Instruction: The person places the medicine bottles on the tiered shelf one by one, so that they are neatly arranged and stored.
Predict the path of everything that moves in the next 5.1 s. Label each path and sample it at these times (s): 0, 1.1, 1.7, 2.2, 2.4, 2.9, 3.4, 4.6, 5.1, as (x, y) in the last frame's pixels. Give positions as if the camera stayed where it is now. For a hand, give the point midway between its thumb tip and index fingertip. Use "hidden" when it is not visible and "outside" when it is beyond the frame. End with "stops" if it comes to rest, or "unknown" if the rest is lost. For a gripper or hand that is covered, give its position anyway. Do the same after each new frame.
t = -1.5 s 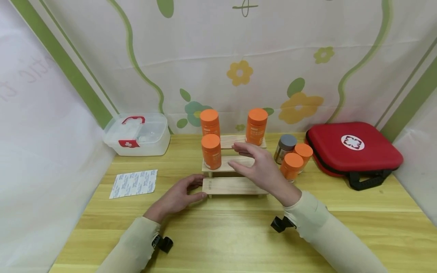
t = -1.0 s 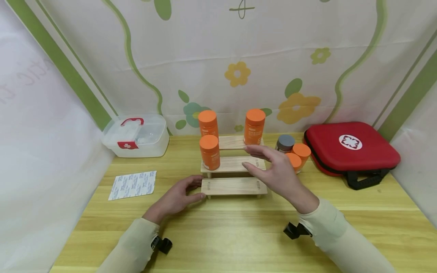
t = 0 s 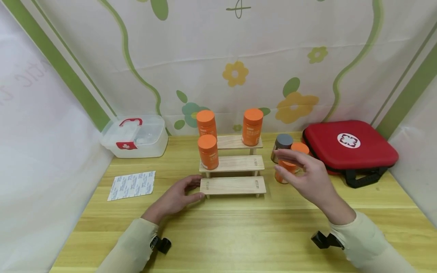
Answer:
orange medicine bottle: (285, 168) (285, 168) (287, 167) (287, 167) (286, 167) (287, 167) (286, 166) (282, 156) (277, 152)
right hand: (277, 162) (300, 168) (293, 166) (291, 165) (290, 165) (291, 166) (291, 164) (287, 155) (284, 151)

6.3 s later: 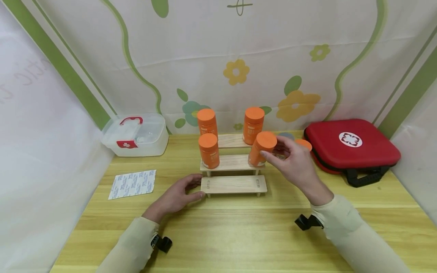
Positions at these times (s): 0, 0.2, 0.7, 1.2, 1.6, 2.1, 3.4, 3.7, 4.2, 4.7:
right hand: (267, 148) (264, 147) (260, 146) (259, 147) (258, 148) (261, 147) (288, 157) (295, 159) (306, 160) (312, 158)

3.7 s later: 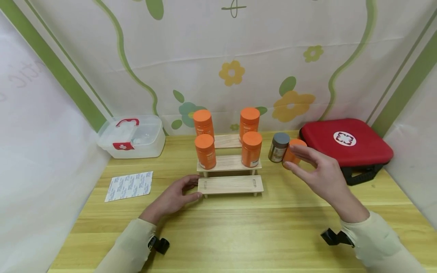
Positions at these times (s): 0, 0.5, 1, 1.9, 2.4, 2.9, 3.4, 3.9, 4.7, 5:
right hand: (290, 158) (301, 159) (307, 157) (302, 150) (299, 150) (300, 150) (302, 151) (306, 154) (305, 159) (301, 161)

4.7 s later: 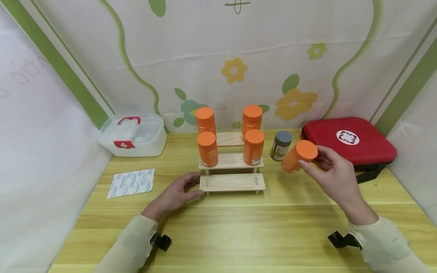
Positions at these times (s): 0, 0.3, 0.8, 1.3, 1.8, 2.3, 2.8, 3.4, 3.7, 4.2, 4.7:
orange medicine bottle: (300, 157) (295, 159) (283, 163) (267, 168) (253, 171) (242, 172) (232, 173) (224, 173) (218, 174) (211, 174) (209, 173)
right hand: (307, 158) (304, 160) (291, 164) (274, 169) (259, 173) (247, 173) (236, 173) (226, 172) (220, 173) (212, 172) (209, 172)

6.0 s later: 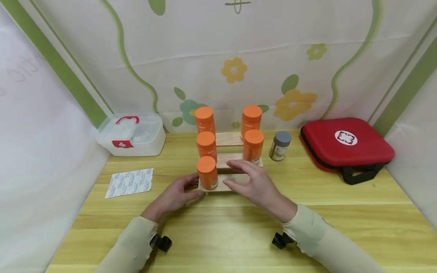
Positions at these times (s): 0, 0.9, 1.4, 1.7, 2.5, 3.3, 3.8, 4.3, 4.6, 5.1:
right hand: (226, 174) (258, 172) (279, 163) (286, 160) (294, 146) (284, 140) (284, 141) (285, 142) (285, 143) (288, 145)

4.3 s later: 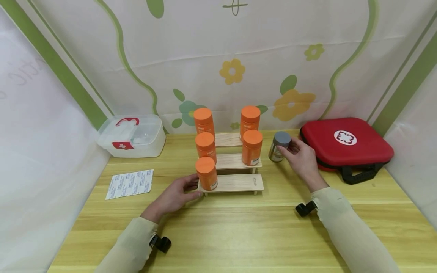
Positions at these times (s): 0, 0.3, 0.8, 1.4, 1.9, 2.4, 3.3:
gray-capped medicine bottle: (280, 146) (280, 147) (283, 149) (287, 152) (288, 157) (283, 165) (263, 171)
right hand: (284, 142) (284, 143) (287, 145) (293, 151) (295, 157) (291, 165) (270, 170)

